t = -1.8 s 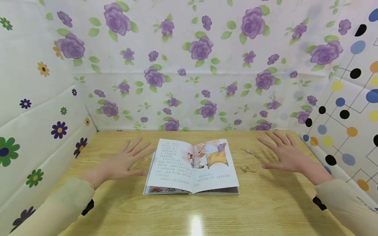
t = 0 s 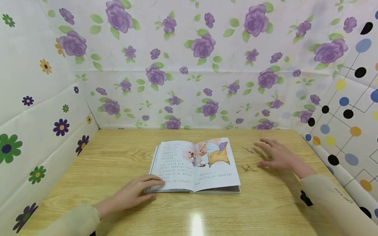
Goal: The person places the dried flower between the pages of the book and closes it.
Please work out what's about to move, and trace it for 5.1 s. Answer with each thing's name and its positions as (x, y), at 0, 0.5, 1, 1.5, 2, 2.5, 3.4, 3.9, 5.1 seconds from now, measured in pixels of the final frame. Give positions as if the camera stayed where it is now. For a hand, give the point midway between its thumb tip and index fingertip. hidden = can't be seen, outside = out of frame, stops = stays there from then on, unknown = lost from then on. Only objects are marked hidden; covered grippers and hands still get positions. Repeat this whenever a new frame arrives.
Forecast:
pink dried flower: (250, 149) (250, 149) (250, 149) (250, 150) (249, 150) (249, 151) (249, 152) (250, 151) (232, 135)
right hand: (252, 152) (252, 153) (252, 155) (252, 153) (252, 152) (252, 152) (252, 152) (252, 152) (234, 138)

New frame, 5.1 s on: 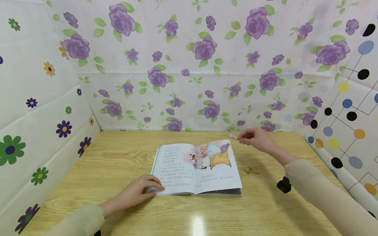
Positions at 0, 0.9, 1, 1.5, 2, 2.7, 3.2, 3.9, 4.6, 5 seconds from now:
pink dried flower: (234, 137) (212, 152) (211, 154) (209, 160) (206, 163) stops
right hand: (235, 139) (218, 152) (217, 154) (213, 160) (212, 164) (211, 163) (210, 164) (216, 157) (231, 148) (230, 151)

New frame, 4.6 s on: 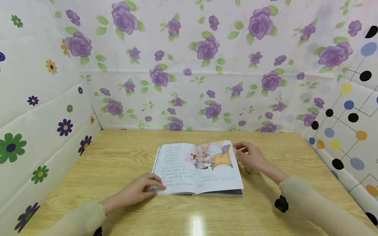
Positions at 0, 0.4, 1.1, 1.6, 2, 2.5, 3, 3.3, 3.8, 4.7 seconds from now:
left hand: (160, 189) (160, 190) (159, 188) (157, 186) (156, 186) (156, 186) (156, 186) (156, 186) (155, 183) (155, 180)
right hand: (232, 148) (231, 151) (223, 139) (212, 131) (198, 128) (180, 129) (167, 136) (163, 139) (160, 145) (160, 153)

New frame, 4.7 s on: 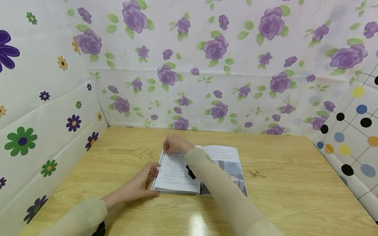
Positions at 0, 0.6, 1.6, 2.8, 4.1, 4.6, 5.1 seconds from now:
right hand: (166, 152) (166, 154) (168, 145) (229, 149) (257, 169) (259, 173) (261, 174)

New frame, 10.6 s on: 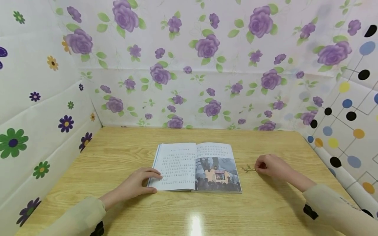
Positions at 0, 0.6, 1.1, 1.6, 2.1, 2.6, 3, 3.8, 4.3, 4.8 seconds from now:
green dried sprig: (248, 168) (248, 163) (232, 153) (216, 154) (205, 158) stops
right hand: (253, 168) (252, 166) (237, 156) (221, 155) (210, 157) (207, 159) (207, 159) (207, 159) (206, 160) (213, 155)

